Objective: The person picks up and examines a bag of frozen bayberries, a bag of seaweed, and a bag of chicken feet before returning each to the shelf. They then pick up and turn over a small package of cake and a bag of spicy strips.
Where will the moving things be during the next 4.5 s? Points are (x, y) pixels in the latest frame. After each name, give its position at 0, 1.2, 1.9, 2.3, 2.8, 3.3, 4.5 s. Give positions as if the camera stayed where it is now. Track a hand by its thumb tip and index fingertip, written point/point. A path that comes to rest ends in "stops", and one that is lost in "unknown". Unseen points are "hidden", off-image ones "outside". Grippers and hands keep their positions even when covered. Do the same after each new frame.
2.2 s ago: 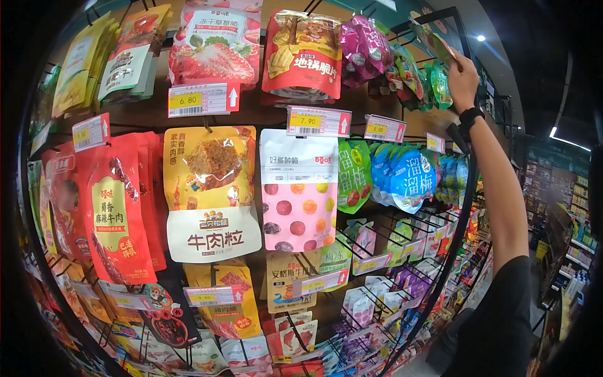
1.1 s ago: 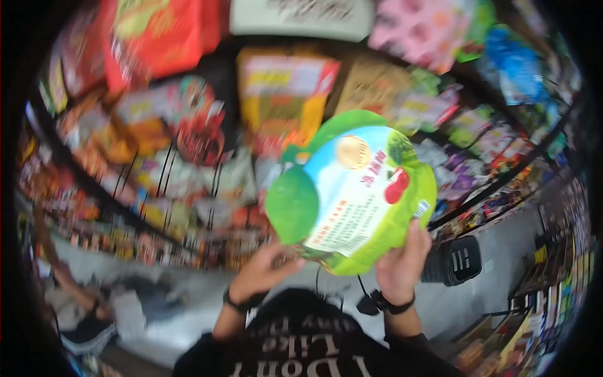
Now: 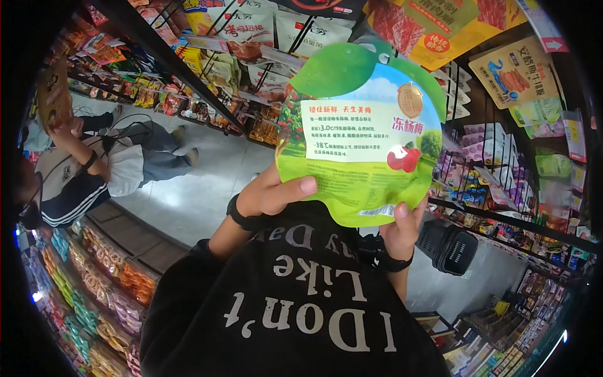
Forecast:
round green bag of frozen bayberries: (360, 137) (357, 142) (354, 155) (353, 157) (336, 152) (278, 142) (208, 148)
left hand: (310, 183)/(336, 147) (314, 199)/(337, 152) (328, 200)/(344, 162) (324, 205)/(341, 166) (301, 207)/(320, 174) (243, 185)/(265, 157) (182, 182)/(198, 153)
right hand: (397, 206)/(395, 169) (399, 205)/(400, 168) (402, 203)/(397, 169) (399, 203)/(393, 183) (384, 207)/(385, 176) (332, 177)/(331, 152) (252, 169)/(253, 154)

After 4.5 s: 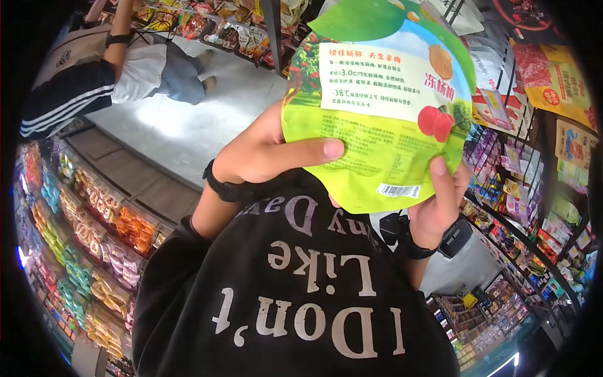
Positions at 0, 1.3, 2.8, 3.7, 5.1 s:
round green bag of frozen bayberries: (377, 104) (343, 107) (333, 83) (347, 106) (326, 98)
left hand: (337, 149)/(363, 107) (311, 144)/(329, 111) (307, 149)/(309, 88) (308, 168)/(316, 116) (300, 86)/(317, 71)
right hand: (434, 158)/(424, 133) (395, 171)/(397, 125) (386, 146)/(390, 101) (430, 143)/(408, 114) (388, 138)/(403, 106)

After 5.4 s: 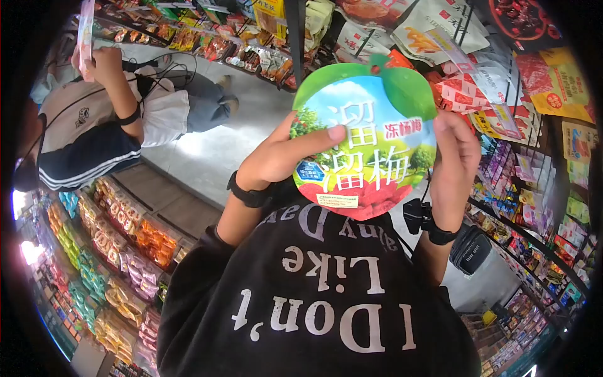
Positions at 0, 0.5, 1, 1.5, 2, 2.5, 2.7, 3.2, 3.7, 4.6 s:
round green bag of frozen bayberries: (364, 138) (364, 129) (364, 133) (363, 148) (356, 136) (361, 134) (361, 133) (364, 147) (388, 125) hidden
left hand: (341, 124)/(354, 109) (296, 90)/(340, 97) (301, 92)/(343, 95) (319, 110)/(346, 104) (298, 103)/(319, 91) (300, 101)/(320, 85) (299, 101)/(319, 86) (312, 115)/(328, 96) (366, 132)/(371, 110) (535, 286)/(543, 278)
right hand: (437, 121)/(433, 113) (438, 112)/(430, 108) (440, 116)/(432, 110) (436, 115)/(429, 110) (402, 186)/(394, 167) (386, 200)/(382, 190) (396, 192)/(385, 176) (419, 152)/(402, 150) (369, 189)/(401, 128) unknown

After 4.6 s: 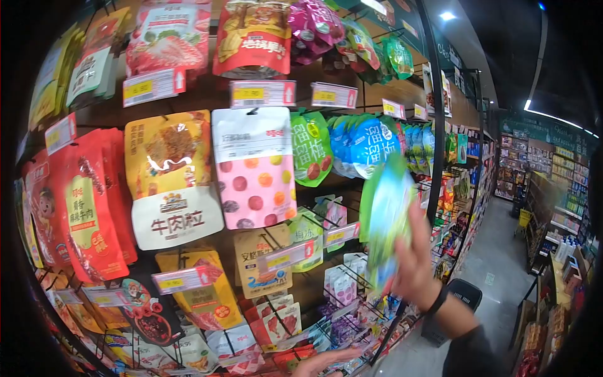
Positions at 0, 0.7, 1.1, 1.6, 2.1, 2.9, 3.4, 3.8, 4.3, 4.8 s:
round green bag of frozen bayberries: (387, 222) (375, 39) (367, 41) (372, 36) (372, 36) (369, 50) hidden hidden hidden hidden
left hand: (343, 374)/(351, 353) (360, 319)/(363, 309) (360, 320)/(364, 313) (364, 324)/(366, 316) (365, 325)/(368, 317) (367, 325)/(367, 318) (379, 351)/(381, 345) outside outside outside
right hand: (384, 257)/(386, 240) (379, 50)/(377, 25) (374, 51)/(371, 28) (380, 47)/(377, 23) (387, 43)/(379, 21) (376, 51)/(370, 32) (412, 78)/(407, 67) (388, 284)/(391, 279) (372, 369)/(372, 368) (385, 349)/(384, 350)

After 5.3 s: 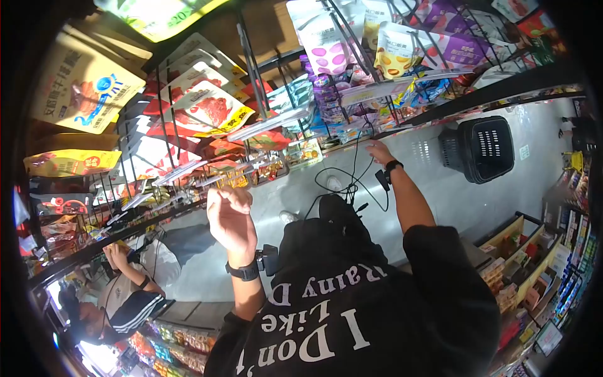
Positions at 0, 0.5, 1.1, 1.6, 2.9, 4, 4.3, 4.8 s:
left hand: (211, 196)/(225, 202) (218, 201)/(230, 203) (211, 216)/(222, 216) (172, 262)/(179, 260) (147, 254)/(150, 252) (166, 250)/(173, 248) (159, 244)/(166, 239) (161, 237)/(168, 231)
right hand: (365, 147)/(367, 142) (379, 135)/(380, 129) (361, 165)/(361, 163) (351, 193)/(352, 190) (329, 178)/(326, 175) (302, 106)/(299, 98) (297, 108)/(296, 102) (305, 116)/(309, 118)

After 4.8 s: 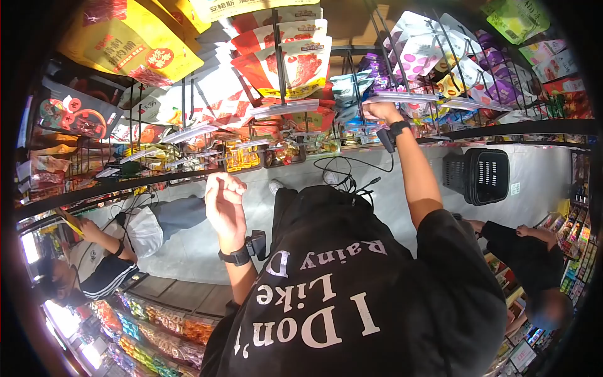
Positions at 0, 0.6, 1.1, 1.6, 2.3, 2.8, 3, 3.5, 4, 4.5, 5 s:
light blue bag of seaweed: hidden hidden (355, 132) (355, 132) (359, 141) (343, 154) (330, 158) (287, 181) (221, 205) (170, 218) (135, 202)
left hand: (213, 183)/(225, 178) (234, 188)/(246, 181) (244, 185)/(259, 180) (295, 163)/(300, 150) (360, 150)/(355, 137) (348, 160)/(339, 156) (333, 163)/(324, 162) (299, 196)/(291, 181) (217, 219)/(221, 201) (132, 245)/(131, 223) (152, 243)/(153, 225)
right hand: (363, 106)/(367, 109) (368, 115)/(366, 121) (370, 111)/(367, 119) (373, 112)/(369, 116) (378, 115)/(372, 121) (382, 130)/(379, 116) (387, 139)/(385, 118) (379, 138)/(379, 127) (304, 161)/(292, 146) (213, 220)/(210, 193) (154, 221)/(155, 207)

